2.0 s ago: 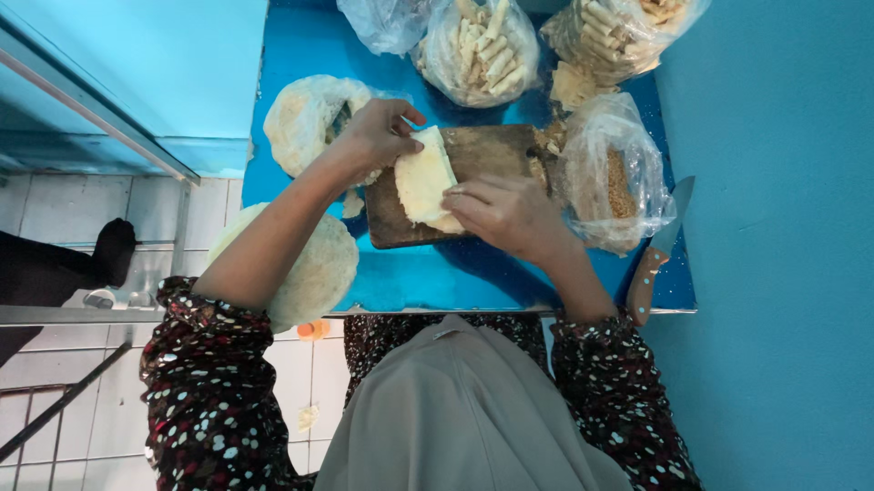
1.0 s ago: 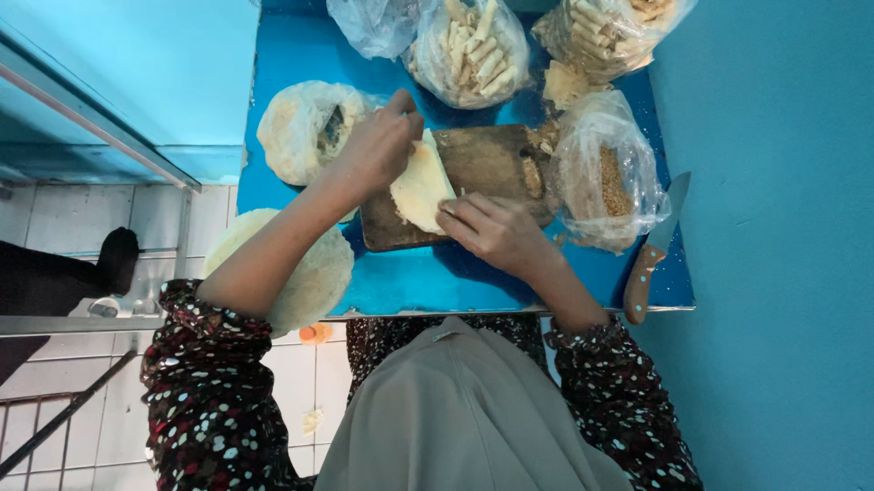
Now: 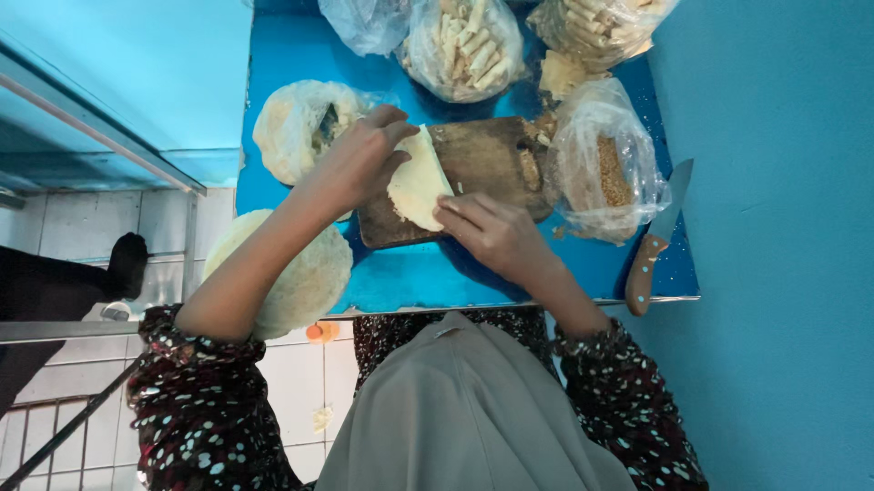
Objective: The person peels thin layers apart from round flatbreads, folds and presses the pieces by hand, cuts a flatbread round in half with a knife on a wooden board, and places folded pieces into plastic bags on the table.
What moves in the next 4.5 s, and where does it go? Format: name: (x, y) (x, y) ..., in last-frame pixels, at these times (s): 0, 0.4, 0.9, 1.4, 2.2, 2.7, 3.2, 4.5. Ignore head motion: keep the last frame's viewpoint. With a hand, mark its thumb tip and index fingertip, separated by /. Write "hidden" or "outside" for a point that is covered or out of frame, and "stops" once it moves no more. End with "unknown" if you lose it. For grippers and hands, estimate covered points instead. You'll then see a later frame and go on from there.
folded flatbread stack: (419, 181) (419, 188) (417, 184) (436, 168) (498, 224) (450, 179) stops
knife with wooden handle: (658, 235) (658, 235) (658, 235) (658, 235) (658, 235) (658, 235) (658, 235) (706, 235)
left hand: (400, 161)/(415, 131) (395, 162)/(428, 131) (396, 165)/(416, 138) (396, 173)/(428, 117) (481, 260)/(490, 216) (422, 189)/(417, 167) (407, 185)/(409, 172) (403, 189)/(395, 171)
right hand: (451, 234)/(438, 212) (459, 216)/(475, 198) (422, 218)/(449, 191) (455, 185)/(459, 131) (500, 198)/(466, 141) (463, 147)/(457, 103) (508, 152)/(510, 114) (660, 284)/(738, 253)

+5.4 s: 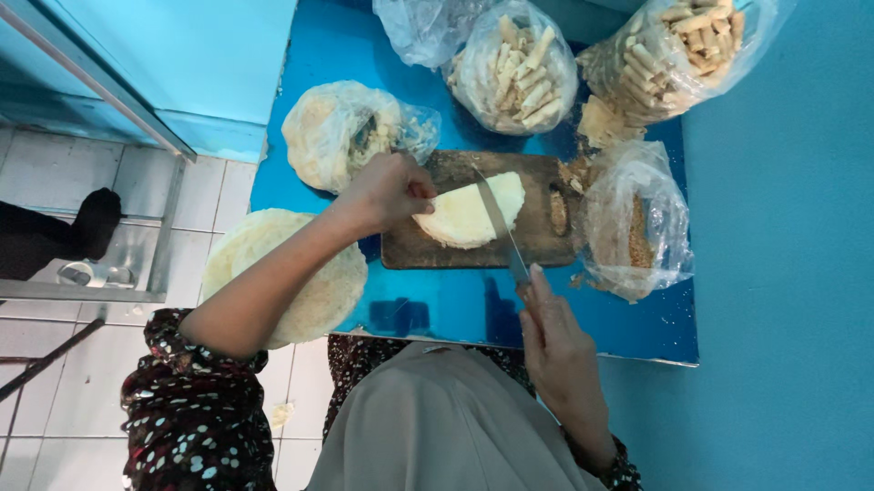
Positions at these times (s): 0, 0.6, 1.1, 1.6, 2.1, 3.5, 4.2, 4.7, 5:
folded flatbread stack: (471, 213) (475, 210) (482, 211) (479, 209) (481, 211) (482, 211) (504, 205) stops
flatbread wedge: hidden hidden hidden hidden hidden (453, 218) (459, 218) (455, 223) (465, 168)
knife with wooden handle: (515, 262) (505, 269) (505, 274) (502, 271) (505, 273) (546, 322) (663, 297) (655, 295) (656, 287)
left hand: (427, 210)/(427, 198) (428, 216)/(427, 199) (445, 214)/(518, 179) (430, 230)/(509, 198) (431, 227)/(511, 195) (428, 226)/(503, 158) (448, 230)/(465, 173) (449, 238)/(446, 200) (476, 184)/(457, 165)
right hand: (525, 315)/(539, 265) (506, 320)/(524, 270) (502, 323)/(522, 272) (501, 314)/(513, 269) (505, 319)/(516, 273) (570, 378)/(579, 331) (656, 317)/(696, 293) (637, 322)/(682, 288) (640, 327)/(689, 292)

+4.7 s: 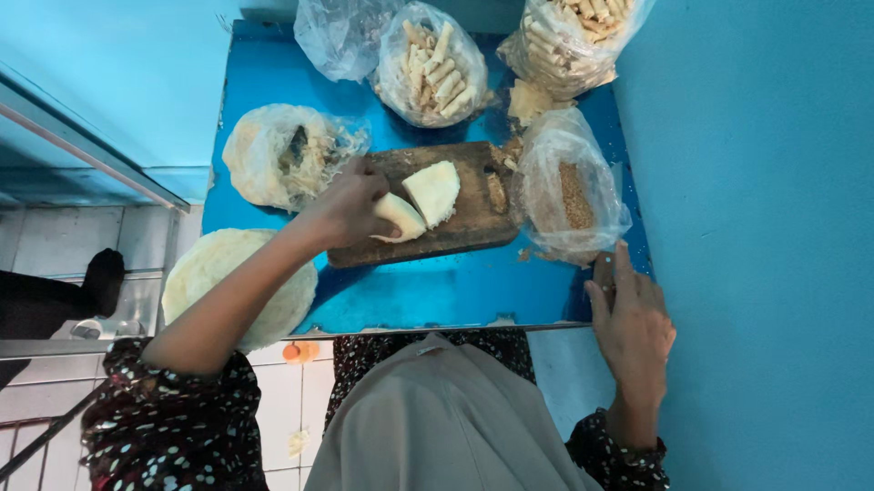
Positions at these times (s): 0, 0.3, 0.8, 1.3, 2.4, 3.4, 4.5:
folded flatbread stack: (433, 191) (433, 191) (444, 194) (441, 192) (423, 189) (298, 50) (323, 63)
flatbread wedge: (397, 218) (391, 164) (441, 187) (442, 188) (426, 189) (300, 48) (322, 62)
clear plastic bag: (341, 33) (341, 33) (341, 33) (341, 33) (336, 14) (279, 53) (304, 54)
left hand: (393, 233)/(385, 198) (401, 176)/(386, 162) (441, 181)/(420, 176) (442, 193)/(413, 182) outside (270, 93)/outside (224, 289)/(191, 249)
right hand: (589, 285)/(623, 243) (591, 289)/(629, 246) (615, 293)/(652, 256) (474, 215)/(497, 173) (413, 199)/(449, 112) (255, 16)/outside (382, 226)/(373, 209)

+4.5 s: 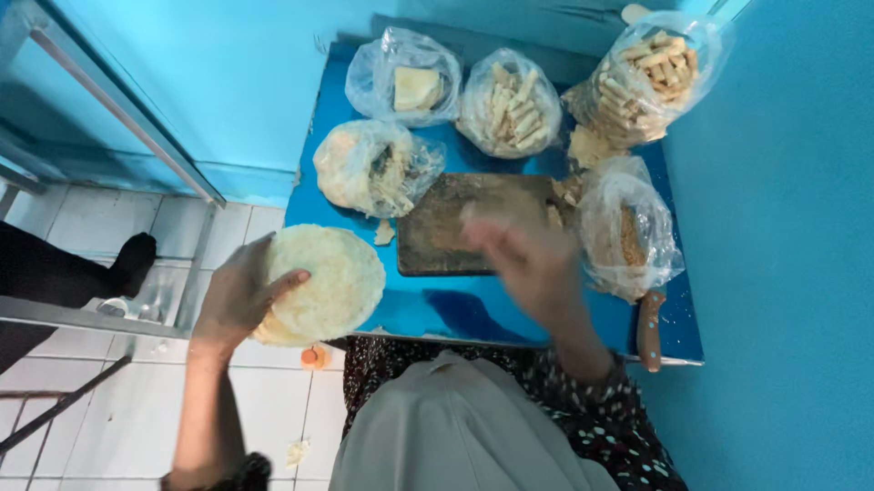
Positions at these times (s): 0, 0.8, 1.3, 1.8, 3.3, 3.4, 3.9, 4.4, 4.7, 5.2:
stack of round flatbreads: (317, 284) (378, 295) (400, 280) (350, 274) (359, 282) stops
thin round flatbread: hidden hidden (439, 265) (548, 259) (607, 248) (590, 248) (452, 278) (489, 275) (514, 290) (499, 291)
left hand: (304, 278)/(275, 238) (358, 284)/(319, 238) (448, 300)/(411, 249) (334, 273)/(304, 238) (346, 259)/(289, 216) (357, 263)/(316, 223) (384, 249)/(450, 227) (432, 264)/(465, 230) (477, 288)/(482, 263) (474, 289)/(479, 281)
right hand: (481, 236)/(476, 219) (432, 370)/(438, 284) (439, 306)/(431, 288) (576, 287)/(579, 261) (638, 266)/(641, 240) (603, 275)/(612, 252) (507, 285)/(516, 268) (517, 278)/(519, 271) (554, 255)/(555, 249) (528, 253)/(525, 245)

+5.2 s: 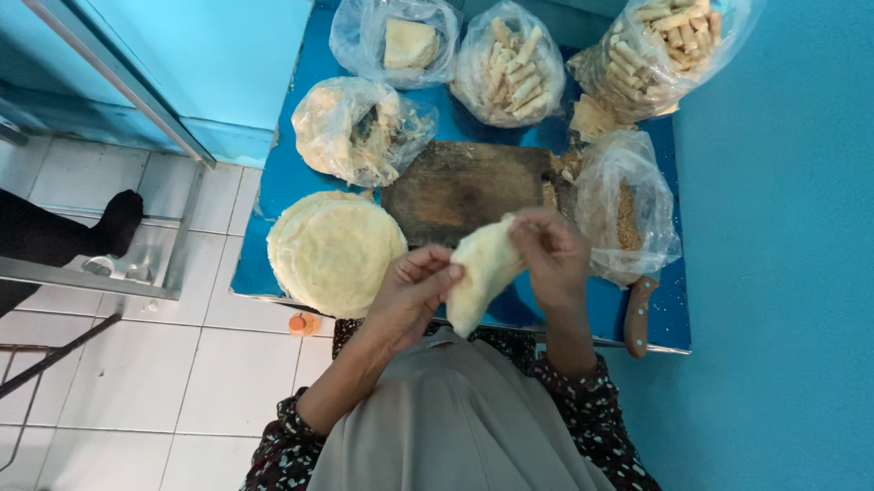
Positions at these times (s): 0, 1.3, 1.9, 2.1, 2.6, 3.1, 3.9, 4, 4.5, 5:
thin round flatbread: (483, 270) (481, 246) (477, 243) (476, 234) (499, 238) (483, 244) stops
left hand: (456, 268)/(462, 259) (453, 253)/(465, 257) (442, 237)/(458, 236) (448, 237)/(466, 235) (495, 295)/(484, 243) (445, 247)/(479, 240) (451, 252)/(481, 237) (454, 254)/(482, 236) (462, 261)/(482, 248) (468, 262)/(484, 245)
right hand: (517, 232)/(514, 223) (475, 265)/(500, 241) (482, 282)/(503, 257) (482, 273)/(495, 256) (523, 243)/(534, 224) (476, 269)/(498, 242) (481, 260)/(506, 235) (476, 268)/(500, 241) (484, 265)/(503, 239) (508, 248)/(511, 239)

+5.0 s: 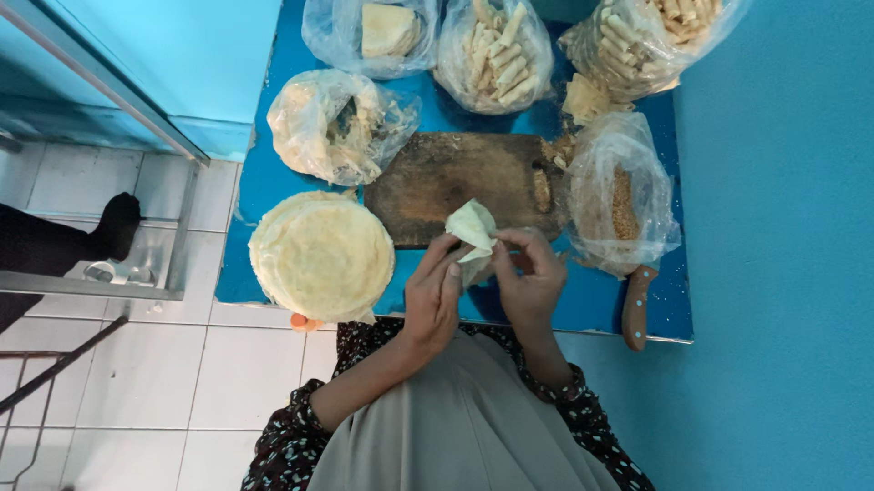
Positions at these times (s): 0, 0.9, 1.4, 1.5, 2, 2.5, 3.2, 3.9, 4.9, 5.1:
thin round flatbread: (472, 236) (480, 258) (484, 252) (476, 267) (475, 278) (469, 268) (486, 278) (428, 271) (285, 257) (279, 267)
translucent flatbread layer: hidden hidden hidden hidden hidden hidden hidden (473, 266) (493, 149) (442, 186)
left hand: (454, 261)/(472, 242) (452, 250)/(465, 241) (467, 264)/(457, 256) (449, 257)/(435, 246) (456, 275)/(440, 248) (465, 289)/(460, 283) (458, 277)/(464, 275) (408, 258)/(399, 252) (248, 262)/(248, 244) (240, 266)/(241, 252)
right hand: (498, 243)/(500, 234) (511, 248)/(517, 250) (494, 257)/(513, 234) (509, 252)/(526, 229) (514, 256)/(517, 249) (489, 293)/(499, 253) (537, 232)/(532, 226) (487, 288)/(485, 257) (488, 194)/(465, 179) (459, 239)/(435, 211)

